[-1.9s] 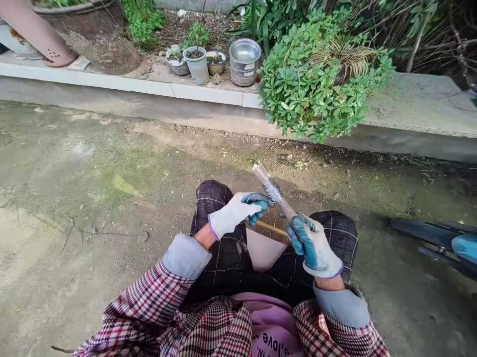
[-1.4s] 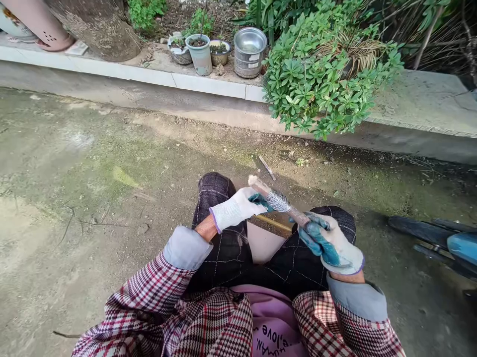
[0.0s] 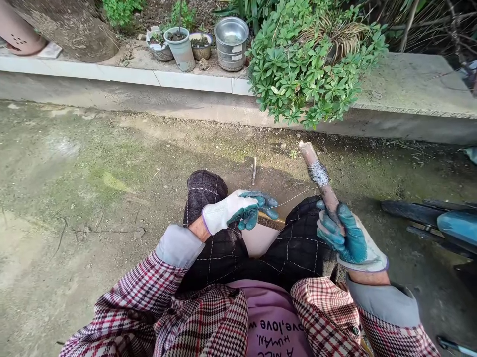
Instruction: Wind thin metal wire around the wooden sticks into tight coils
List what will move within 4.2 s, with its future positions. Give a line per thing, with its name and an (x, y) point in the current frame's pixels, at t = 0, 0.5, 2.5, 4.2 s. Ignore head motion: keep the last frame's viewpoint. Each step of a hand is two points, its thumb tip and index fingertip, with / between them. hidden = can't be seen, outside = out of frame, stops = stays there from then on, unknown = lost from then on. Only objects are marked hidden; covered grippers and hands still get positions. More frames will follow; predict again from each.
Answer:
thick wooden stick with large wire coil: (323, 183) (322, 186) (283, 220) (299, 201)
left hand: (267, 204)/(276, 207) (273, 216)/(271, 221) (266, 214)/(264, 214) (266, 212)/(270, 210)
right hand: (334, 205)/(329, 221) (335, 207)/(320, 212) (299, 227)/(295, 224) (312, 216)/(309, 213)

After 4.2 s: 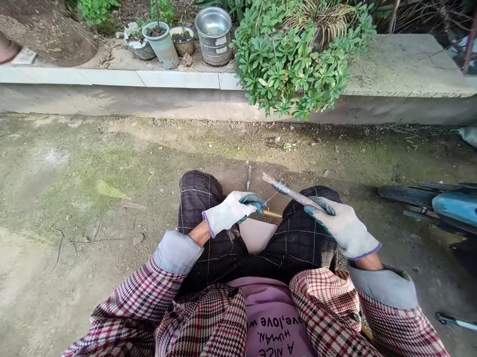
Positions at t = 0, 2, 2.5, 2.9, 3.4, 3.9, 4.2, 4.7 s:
thick wooden stick with large wire coil: (294, 194) (287, 208) (288, 207) (289, 202) (290, 196) (287, 199) (286, 202) (276, 223)
thin dark wooden stick with small wire coil: (249, 178) hidden hidden hidden hidden hidden hidden (271, 201)
right hand: (307, 209)/(304, 206) (300, 219)/(298, 218) (312, 220)/(313, 226) unknown

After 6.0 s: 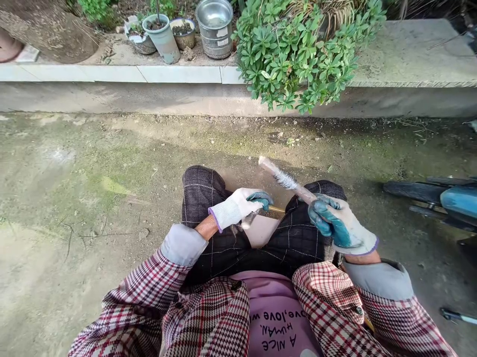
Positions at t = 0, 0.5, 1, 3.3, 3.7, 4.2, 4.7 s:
thick wooden stick with large wire coil: (292, 184) (306, 176) (320, 172) (324, 176) (317, 158) (306, 149) (333, 146)
thin dark wooden stick with small wire coil: (250, 218) (270, 220) (290, 210) (252, 172) (269, 176) (266, 176) (254, 177)
left hand: (264, 205)/(271, 204) (270, 211)/(266, 217) (277, 215)/(280, 209) (268, 188)/(270, 181) (277, 201)/(273, 184) (276, 203)/(274, 182) (274, 199)/(273, 180)
right hand: (311, 201)/(319, 216) (321, 196)/(328, 213) (333, 194)/(338, 212) (331, 207)/(314, 213) (284, 198)/(286, 194) (272, 191)/(279, 196) (299, 186)/(304, 175)

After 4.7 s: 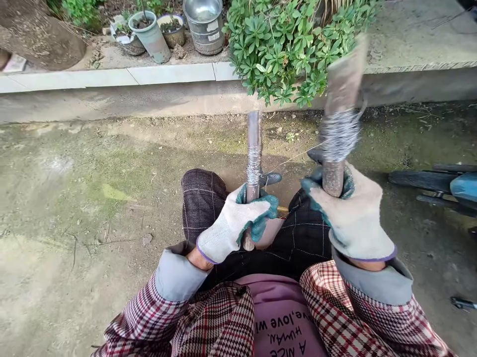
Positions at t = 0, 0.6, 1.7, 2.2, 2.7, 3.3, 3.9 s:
thick wooden stick with large wire coil: (338, 141) (330, 157) (339, 178) (385, 169) (390, 169) (390, 164) (354, 178)
thin dark wooden stick with small wire coil: (253, 178) (254, 179) (262, 182) (268, 178) (281, 175) (282, 175) (275, 174)
left hand: (277, 202)/(274, 181) (276, 204)/(278, 186) (274, 204)/(280, 184) (270, 208)/(281, 183) (283, 216)/(277, 190) (284, 222)/(280, 193) (280, 202)/(265, 176)
right hand: (302, 186)/(306, 174) (309, 181)/(315, 184) (290, 212)/(289, 216) (323, 204)/(319, 211) (337, 186)/(337, 195) (353, 192)/(351, 200) (285, 223)/(276, 225)

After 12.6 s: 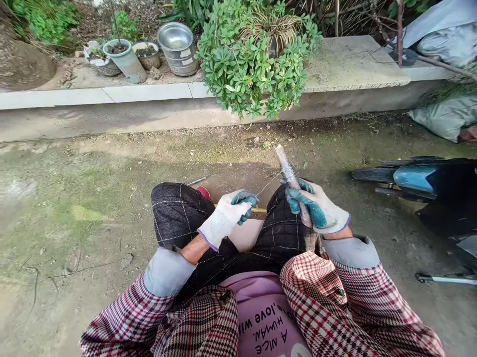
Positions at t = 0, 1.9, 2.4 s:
left hand: (255, 202)/(256, 204) (249, 219)/(252, 218) (257, 220)/(258, 222)

